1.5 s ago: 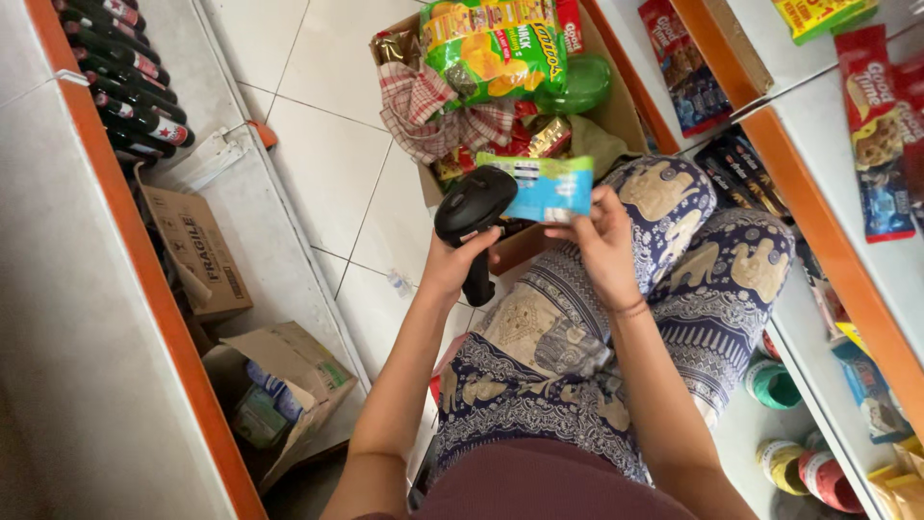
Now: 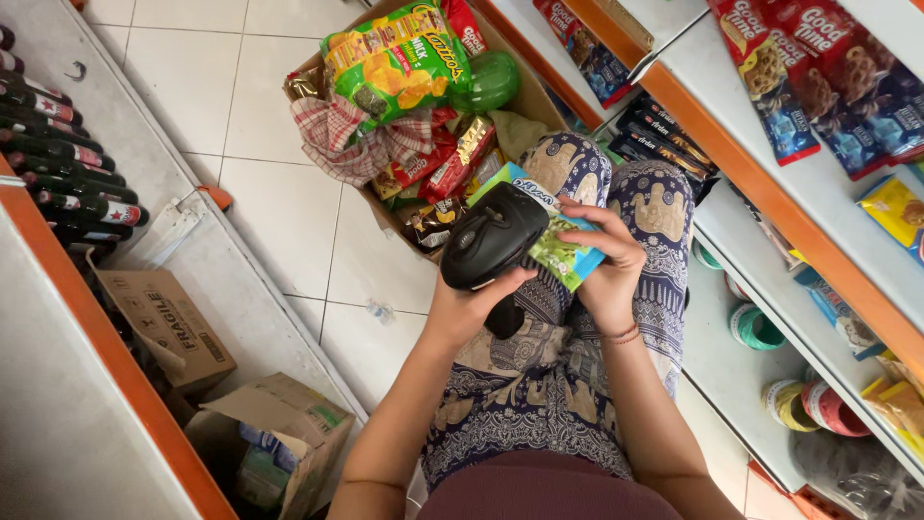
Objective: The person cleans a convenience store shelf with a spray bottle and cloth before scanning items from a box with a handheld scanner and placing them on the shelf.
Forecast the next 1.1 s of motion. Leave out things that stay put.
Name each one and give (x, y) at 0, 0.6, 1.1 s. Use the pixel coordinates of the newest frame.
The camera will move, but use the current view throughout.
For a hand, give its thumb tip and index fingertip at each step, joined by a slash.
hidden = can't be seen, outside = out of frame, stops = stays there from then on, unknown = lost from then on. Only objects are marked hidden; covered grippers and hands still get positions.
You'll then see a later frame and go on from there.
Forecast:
black handheld barcode scanner: (492, 248) (491, 235) (548, 44)
blue and green Dilan snack packet: (552, 231) (559, 214) outside
left hand: (520, 274)/(512, 231) (521, 255)/(516, 222) (581, 92)/(575, 55)
right hand: (554, 246)/(559, 233) (570, 248)/(598, 195) (719, 68)/outside

